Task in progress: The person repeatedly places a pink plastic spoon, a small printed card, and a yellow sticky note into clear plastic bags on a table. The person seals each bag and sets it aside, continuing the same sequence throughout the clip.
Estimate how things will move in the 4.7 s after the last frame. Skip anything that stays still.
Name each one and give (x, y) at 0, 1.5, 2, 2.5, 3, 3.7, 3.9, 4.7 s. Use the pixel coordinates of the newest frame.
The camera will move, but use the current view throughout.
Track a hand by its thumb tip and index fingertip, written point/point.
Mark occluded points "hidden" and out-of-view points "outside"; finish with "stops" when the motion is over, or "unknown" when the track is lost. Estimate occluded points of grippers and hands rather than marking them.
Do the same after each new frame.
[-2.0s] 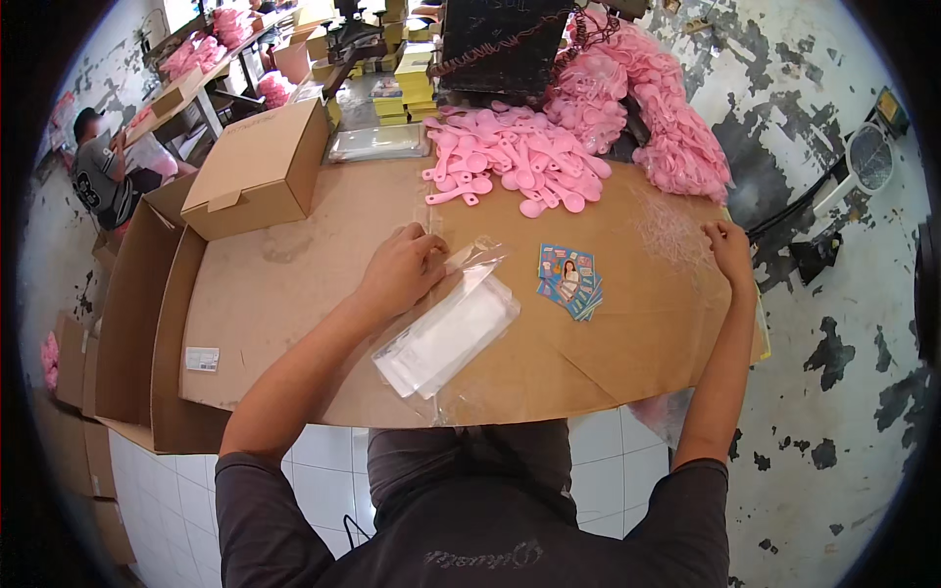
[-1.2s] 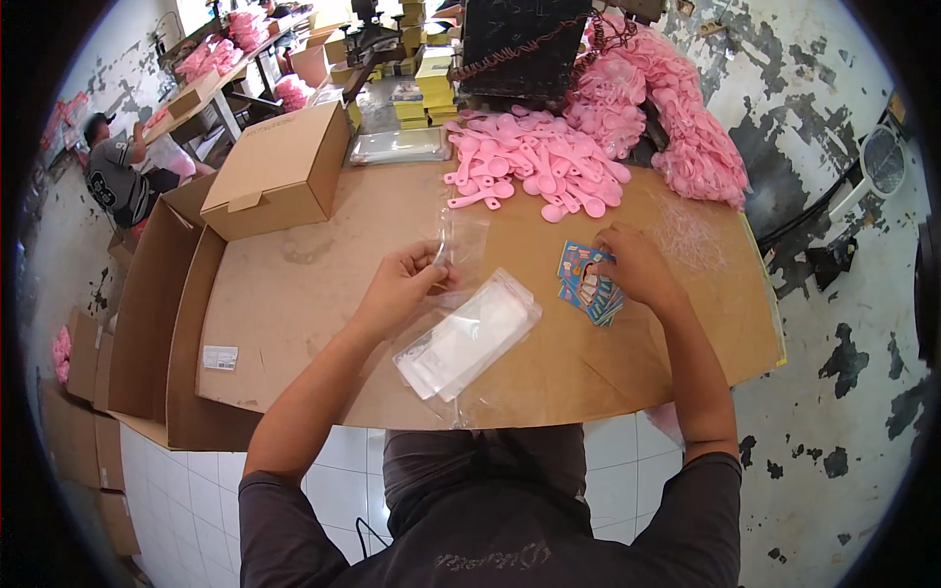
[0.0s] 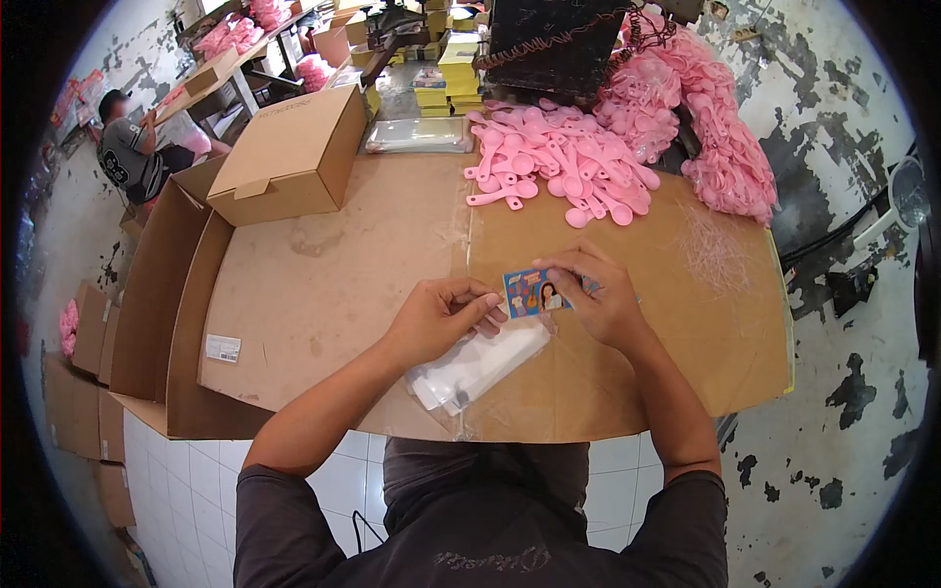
clear plastic bag: (479, 332) (487, 317) (486, 313) (486, 320) (490, 331) (485, 324) (480, 318) (486, 337)
blue printed card with yellow back: (541, 291) (483, 328) (480, 325) (479, 333) (485, 338) (477, 334) (474, 332) (476, 349)
pink plastic spoon: hidden hidden (569, 199) (555, 245) (541, 258) (508, 279) (498, 281) (479, 324)
left hand: (494, 301)/(499, 304) (496, 307)/(501, 286) (495, 299)/(502, 282) (496, 299)/(505, 293) (500, 310)/(504, 292) (488, 293)/(499, 278) (482, 283)/(493, 269) (490, 303)/(507, 284)
right hand: (557, 270)/(544, 258) (575, 227)/(571, 209) (567, 194)/(563, 182) (548, 243)/(530, 227) (544, 243)/(560, 212) (530, 261)/(538, 231) (527, 269)/(528, 239) (533, 268)/(528, 234)

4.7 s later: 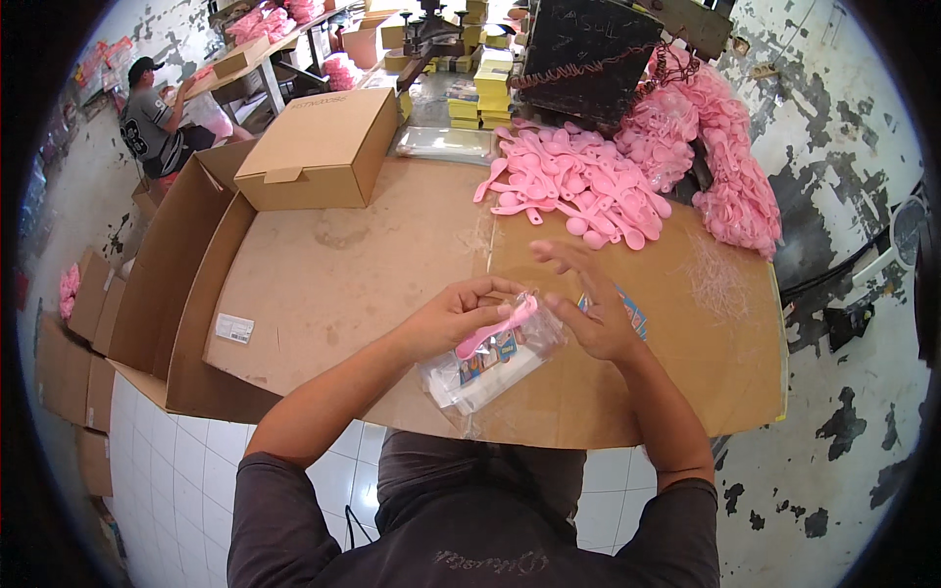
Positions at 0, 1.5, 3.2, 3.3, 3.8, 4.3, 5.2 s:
clear plastic bag: (501, 341) (525, 359) (509, 308) (501, 309) (507, 304) (514, 315) (524, 320)
blue printed card with yellow back: (491, 351) (524, 371) (511, 319) (504, 321) (508, 322) (512, 331) (524, 326)
pink plastic spoon: (496, 328) hidden (517, 360) (507, 362) (510, 362) (513, 363) (520, 363)
left hand: (509, 308)/(525, 292) (522, 310)/(526, 288) (498, 272)/(504, 239) (496, 275)/(501, 241) (496, 275)/(499, 246) (502, 283)/(505, 256) (507, 287)/(518, 283)
right hand: (554, 279)/(552, 246) (544, 311)/(546, 292) (741, 281)/(744, 270) (732, 269)/(734, 254) (734, 278)/(731, 260) (556, 298)/(549, 280) (547, 294)/(541, 287)

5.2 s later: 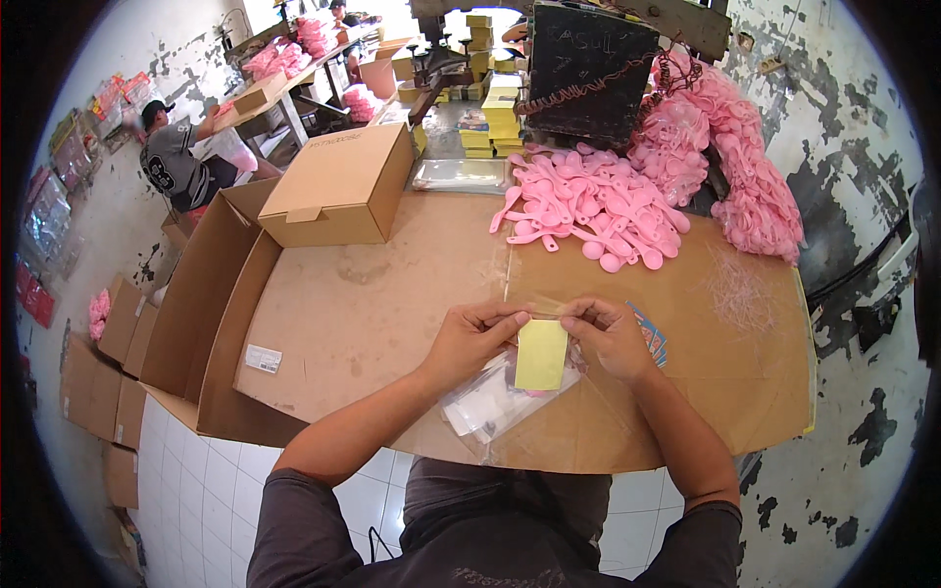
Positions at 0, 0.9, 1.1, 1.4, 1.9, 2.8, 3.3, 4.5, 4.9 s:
clear plastic bag: (541, 348) (538, 355) (539, 356) (544, 351) (541, 345) (202, 284) hidden hidden hidden
blue printed card with yellow back: (541, 354) (538, 356) (539, 356) (544, 351) (541, 345) (202, 283) hidden hidden hidden
clear plastic bag: hidden hidden hidden hidden hidden (513, 376) (513, 376) (506, 360) (508, 356)
blue printed card with yellow back: (623, 336) (623, 336) (623, 336) (623, 336) (623, 336) (623, 336) (625, 328) (565, 368) (564, 371)
left hand: (523, 317)/(535, 313) (517, 315)/(530, 313) (519, 319)/(532, 314) (520, 322)/(533, 312) (523, 321)/(533, 303) (259, 268)/(276, 252) (528, 355)/(520, 331) (507, 313)/(510, 311) (502, 311)/(503, 307)
right hand: (563, 322)/(558, 315) (567, 324)/(557, 322) (562, 330)/(555, 322) (564, 328)/(559, 300) (558, 338)/(549, 315) (647, 314)/(652, 289) (645, 325)/(649, 312) (583, 356)/(577, 343) (579, 357)/(567, 345)

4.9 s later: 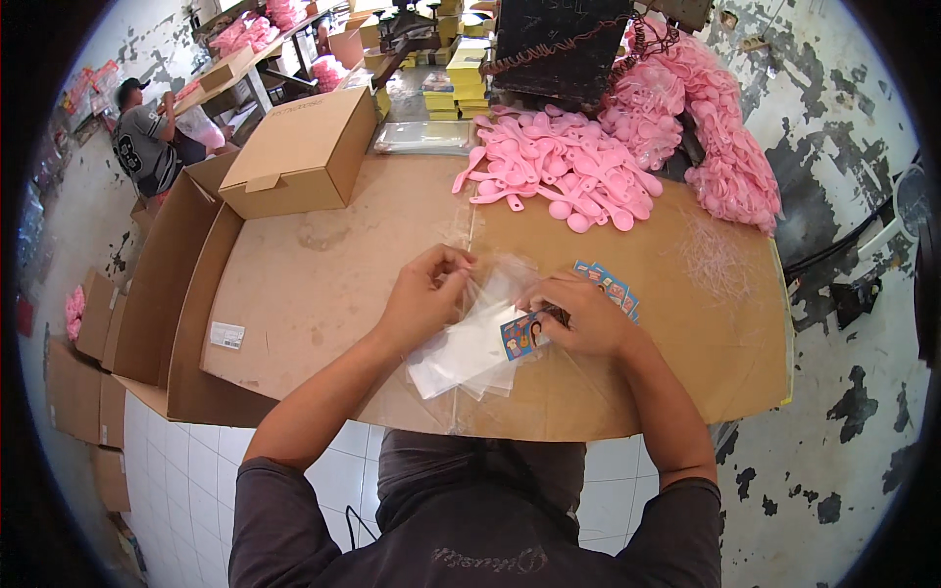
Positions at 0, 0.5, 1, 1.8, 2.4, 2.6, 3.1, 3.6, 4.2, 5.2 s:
clear plastic bag: (473, 320) (485, 314) (491, 319) (489, 318) (496, 317) (496, 314) (498, 324) (495, 319) (492, 320) (499, 326)
blue printed card with yellow back: (529, 334) (553, 259) (579, 250) (559, 264) (525, 305) (511, 298) (490, 333) (486, 325) (484, 327) (492, 341)
pink plastic spoon: hidden hidden hidden hidden (566, 207) (566, 207) (570, 211) (549, 259) (558, 257) (493, 318)
left hand: (465, 273)/(467, 269) (491, 296)/(493, 259) (500, 309)/(505, 265) (499, 308)/(502, 269) (503, 313)/(509, 282) (499, 302)/(504, 273) (497, 295)/(505, 279) stops
right hand: (547, 320)/(533, 307) (577, 250)/(573, 238) (595, 239)/(592, 222) (579, 254)/(576, 239) (537, 285)/(537, 257) (540, 285)/(539, 271) (576, 211)/(567, 197) (550, 256)/(548, 228) (571, 247)/(583, 206) (553, 266)/(542, 242)

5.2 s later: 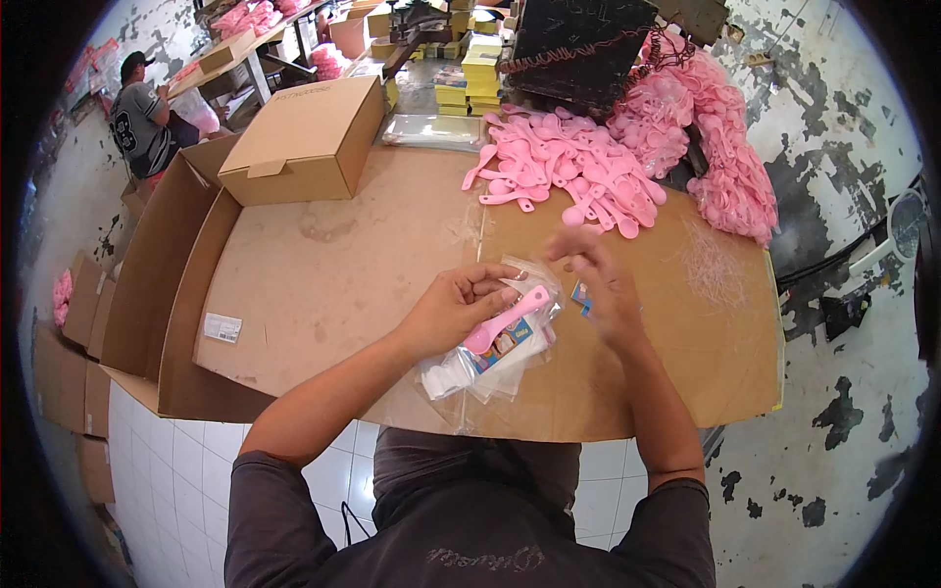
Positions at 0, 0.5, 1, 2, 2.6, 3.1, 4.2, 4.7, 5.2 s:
clear plastic bag: (507, 326) (500, 339) (519, 320) (505, 331) (507, 340) (506, 302) (513, 311) stops
blue printed card with yellow back: (503, 341) (497, 341) (516, 336) (495, 351) (499, 359) (503, 319) (513, 316) stops
pink plastic spoon: (506, 319) (507, 352) (494, 375) hidden hidden (492, 352) (511, 351) stops
left hand: (514, 294)/(523, 281) (510, 307)/(526, 265) (512, 294)/(530, 268) (502, 311)/(526, 271) (516, 317)/(535, 272) (497, 275)/(511, 245) (502, 280)/(514, 271) (494, 287)/(506, 278) (493, 286)/(506, 274)
right hand: (567, 269)/(557, 245) (573, 289)/(565, 282) (580, 252)/(581, 228) (579, 244)/(587, 240) (548, 277)/(558, 265) (738, 266)/(734, 251) (538, 282)/(531, 273) (551, 283)/(541, 276) (545, 286)/(536, 264)

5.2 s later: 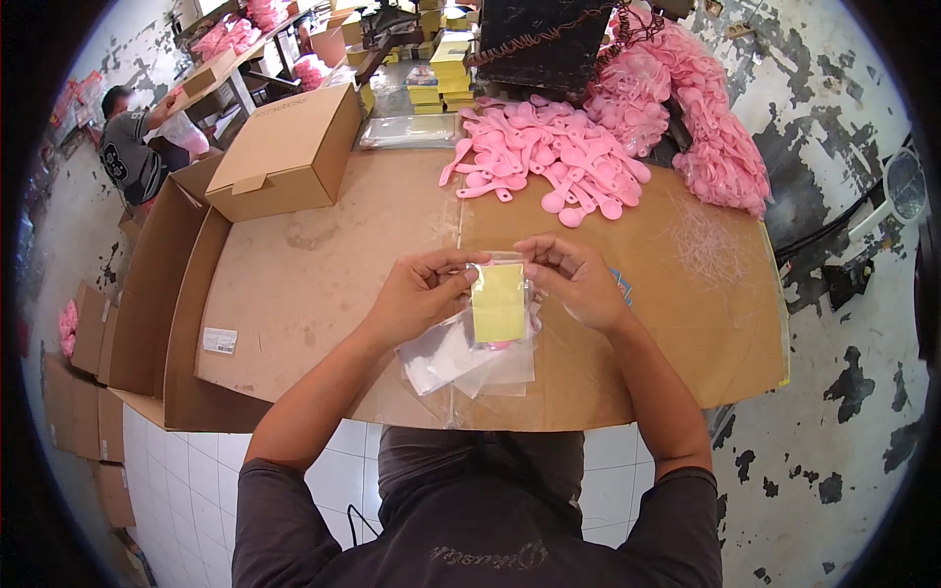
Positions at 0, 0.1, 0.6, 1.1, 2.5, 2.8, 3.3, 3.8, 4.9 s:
clear plastic bag: (498, 303) (496, 298) (474, 294) (175, 240) hidden hidden hidden hidden hidden
blue printed card with yellow back: (498, 303) (496, 296) (474, 289) (173, 238) hidden hidden hidden hidden hidden
pink plastic spoon: (498, 344) (497, 339) (473, 342) hidden hidden hidden hidden hidden hidden
clear plastic bag: hidden hidden hidden (470, 341) (469, 308) (474, 311) (491, 310) stops
blue printed card with yellow back: hidden hidden hidden (588, 277) (547, 248) (531, 277) (487, 319) (482, 312) (486, 312)
left hand: (472, 278)/(485, 265) (470, 274)/(483, 261) (455, 287)/(459, 263) (331, 240)/(345, 228) (482, 279)/(484, 262) (489, 284)/(491, 267) (492, 287)/(497, 274) (486, 276)/(493, 268) (493, 284)/(500, 265)
right hand: (524, 274)/(515, 252) (518, 284)/(508, 255) (532, 274)/(524, 248) (613, 276)/(617, 260) (565, 246)/(565, 218) (550, 269)/(546, 238) (529, 278)/(522, 273) (597, 188)/(592, 167) (562, 266)/(542, 258)

